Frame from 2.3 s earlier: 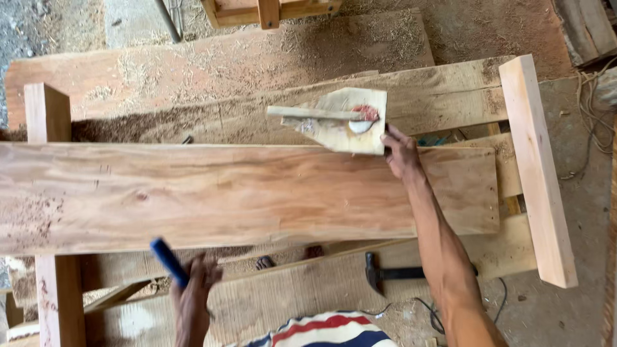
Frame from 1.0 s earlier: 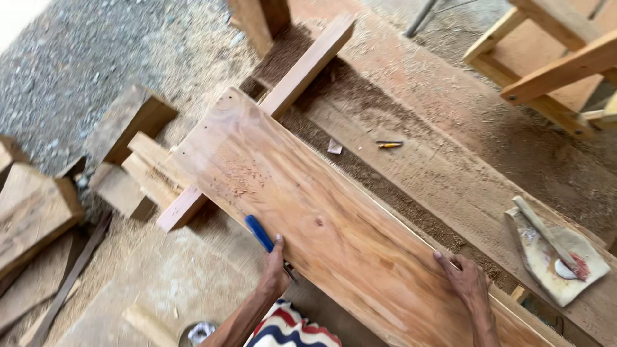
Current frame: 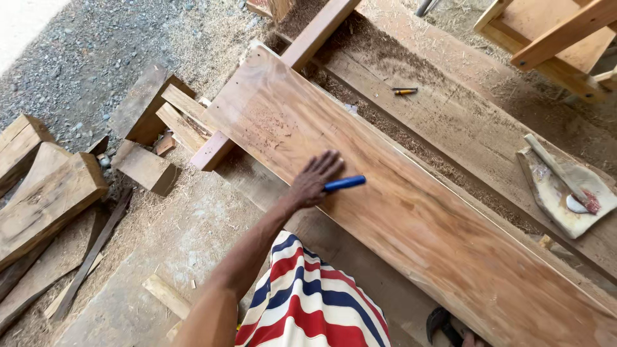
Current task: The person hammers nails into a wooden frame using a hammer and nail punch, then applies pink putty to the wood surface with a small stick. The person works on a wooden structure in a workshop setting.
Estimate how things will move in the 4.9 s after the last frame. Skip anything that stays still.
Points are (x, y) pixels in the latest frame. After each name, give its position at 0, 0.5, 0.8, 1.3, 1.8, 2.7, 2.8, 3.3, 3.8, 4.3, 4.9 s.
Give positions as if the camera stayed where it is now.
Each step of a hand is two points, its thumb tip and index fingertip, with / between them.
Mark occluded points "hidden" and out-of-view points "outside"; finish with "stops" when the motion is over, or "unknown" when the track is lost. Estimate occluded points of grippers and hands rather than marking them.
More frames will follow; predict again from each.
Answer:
blue-handled nail punch: (334, 186) (140, 92) (164, 100) (228, 103) (249, 109) (209, 103) (211, 105) (217, 105) (211, 111) (205, 117) (201, 124)
black claw hammer: (449, 332) (386, 314) (365, 244) (333, 131) (333, 134) (243, 110) (194, 75) outside (115, 34) (156, 60) (219, 139)
left hand: (332, 188)/(342, 157) (152, 96)/(151, 103) (171, 105)/(177, 109) (242, 119)/(244, 117) (254, 124)/(257, 123) (226, 116)/(229, 115) (226, 117)/(230, 117) (228, 114)/(228, 114) (229, 116)/(230, 114) (223, 122)/(227, 119) (222, 124)/(224, 121)
right hand: (414, 311)/(413, 319) (372, 302)/(372, 309) (363, 255)/(373, 254) (333, 130)/(355, 122) (334, 145)/(353, 138) (269, 145)/(285, 123) (241, 122)/(248, 88) (175, 78)/(152, 36) (193, 96)/(174, 57) (217, 118)/(221, 83) (243, 178)/(257, 168)

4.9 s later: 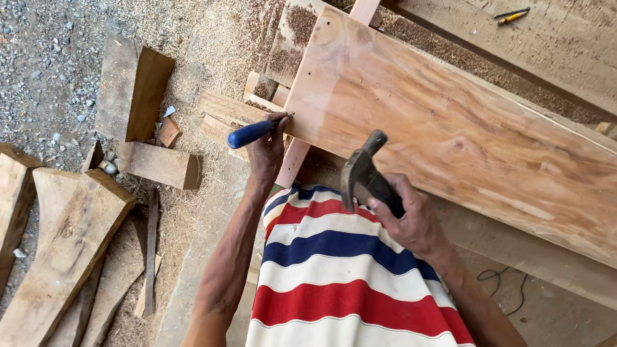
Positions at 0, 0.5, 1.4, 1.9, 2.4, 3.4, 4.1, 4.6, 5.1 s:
blue-handled nail punch: (260, 129) (261, 121) (262, 105) (259, 99) (261, 98) (280, 117) (316, 84) (323, 94) (322, 98)
black claw hammer: (380, 187) (319, 169) (385, 199) (405, 193) (386, 188) (356, 178) (428, 173) (414, 140) (391, 130)
left hand: (287, 121)/(285, 116) (286, 135)/(283, 113) (286, 116)/(288, 112) (284, 114)/(286, 112) (285, 115)/(287, 113) (291, 122)/(295, 114) (305, 107)/(305, 107) (309, 110)/(314, 106) (307, 110)/(305, 109)
right hand: (370, 199)/(378, 179) (308, 186)/(273, 152) (376, 214)/(382, 178) (393, 206)/(405, 170) (376, 199)/(386, 160) (346, 191)/(368, 179) (412, 179)/(420, 183) (399, 156)/(419, 110) (376, 144)/(393, 99)

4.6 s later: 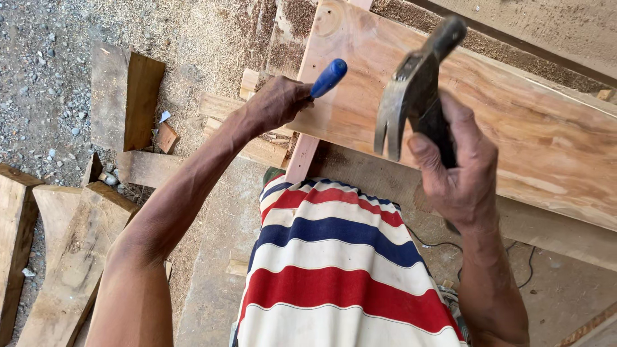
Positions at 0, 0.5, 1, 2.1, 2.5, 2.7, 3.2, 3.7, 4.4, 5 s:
blue-handled nail punch: (324, 83) (323, 87) (294, 73) (266, 118) (259, 85) (263, 87) (258, 78) (253, 68) (285, 96) (329, 156)
black claw hammer: (431, 120) (405, 113) (417, 113) (410, 118) (405, 124) (385, 116) (309, 95) (321, 95) (300, 99) (375, 88)
left hand: (310, 100)/(315, 97) (308, 101)/(306, 100) (302, 99)/(298, 101) (288, 135)/(287, 134) (289, 101)/(289, 103) (289, 100)/(287, 106) (291, 110)/(293, 103) (295, 101)/(297, 107) (300, 100)/(294, 104) (322, 144)/(331, 133)
right hand: (416, 139)/(434, 89) (389, 128)/(405, 80) (398, 135)/(421, 77) (401, 134)/(407, 82) (397, 142)/(401, 95) (372, 138)/(373, 82) (295, 118)/(259, 59) (323, 125)/(302, 50) (301, 125)/(270, 56) (363, 107)/(340, 58)

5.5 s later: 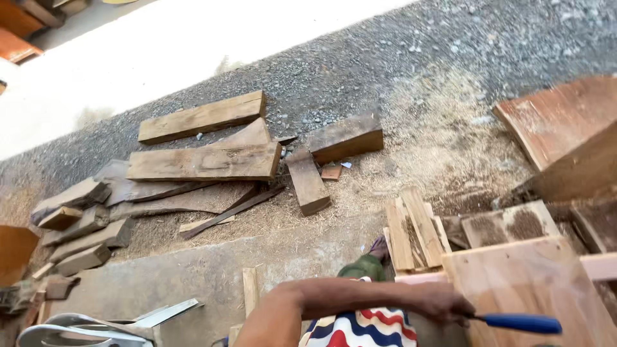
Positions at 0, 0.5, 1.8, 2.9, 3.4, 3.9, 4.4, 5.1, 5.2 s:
blue-handled nail punch: (506, 321) (485, 232) (500, 233) (470, 225) (471, 238) (467, 250) (470, 230) (484, 236) (484, 236)
black claw hammer: outside outside (582, 314) (576, 323) outside (483, 313) (448, 333) outside outside
left hand: (465, 324)/(470, 314) (473, 270)/(472, 272) (498, 256)/(496, 256) (489, 253)/(492, 254) (492, 262)/(490, 259) (474, 267)/(484, 268) (482, 257)/(486, 259) (488, 260)/(486, 260) (489, 261)/(487, 260)
right hand: (534, 320)/(558, 313) outside (557, 322)/(606, 296) (551, 331)/(596, 309) outside (468, 308)/(510, 298) (427, 331)/(461, 308) outside outside

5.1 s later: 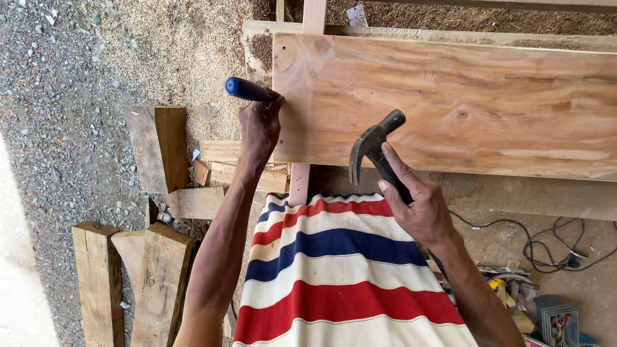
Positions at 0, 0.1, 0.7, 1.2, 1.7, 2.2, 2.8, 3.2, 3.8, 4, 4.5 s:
blue-handled nail punch: (255, 93) (255, 93) (275, 112) (248, 69) (291, 54) (300, 68) (240, 53) (258, 62) (262, 58) (266, 69) (249, 136)
black claw hammer: (389, 170) (384, 169) (307, 155) (398, 151) (400, 155) (373, 130) (387, 104) (372, 103) (280, 24) (299, 49) (372, 90)
left hand: (281, 99)/(281, 100) (282, 99)/(281, 99) (293, 116)/(286, 110) (280, 87)/(281, 84) (294, 84)/(291, 82) (297, 88)/(297, 80) (278, 77)/(279, 78) (285, 83)/(280, 87) (287, 82)/(284, 88) (287, 82)/(283, 86) (279, 133)/(278, 132)
right hand: (380, 185)/(388, 143) (376, 183)/(382, 139) (308, 172)/(293, 140) (386, 167)/(398, 121) (388, 168)/(402, 123) (367, 148)/(376, 100) (377, 119)/(385, 61) (361, 119)/(366, 59) (270, 40)/(233, 1) (277, 60)/(243, 20) (364, 108)/(361, 52)

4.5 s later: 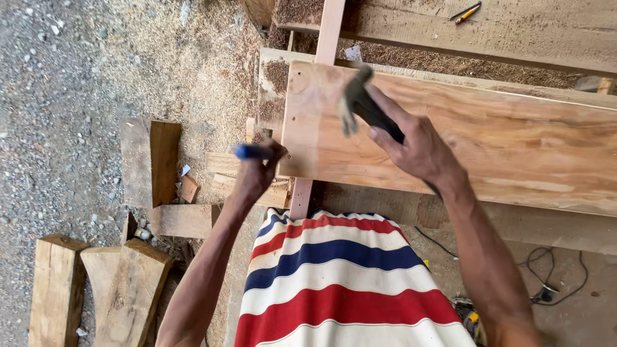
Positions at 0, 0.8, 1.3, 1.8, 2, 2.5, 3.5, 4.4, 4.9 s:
blue-handled nail punch: (257, 152) (257, 57) (264, 60) (257, 60) (254, 60) (260, 75) (272, 102) (262, 106) (262, 66)
black claw hammer: (379, 119) (410, 144) (346, 59) (291, 44) (266, 29) (355, 81) (341, 170) (353, 182) (404, 176)
left hand: (286, 152)/(285, 151) (286, 65)/(288, 69) (291, 68)/(292, 73) (292, 74)/(292, 85) (297, 78)/(294, 81) (291, 81)/(292, 80) (294, 89)/(294, 87) (291, 88)/(291, 83) (290, 77)/(291, 77)
right hand: (371, 133)/(371, 86) (397, 153)/(406, 125) (337, 77)/(327, 14) (258, 56)/(218, 15) (257, 55)/(220, 10) (351, 101)/(349, 43) (328, 191)/(321, 152) (344, 200)/(340, 164) (395, 189)/(402, 153)

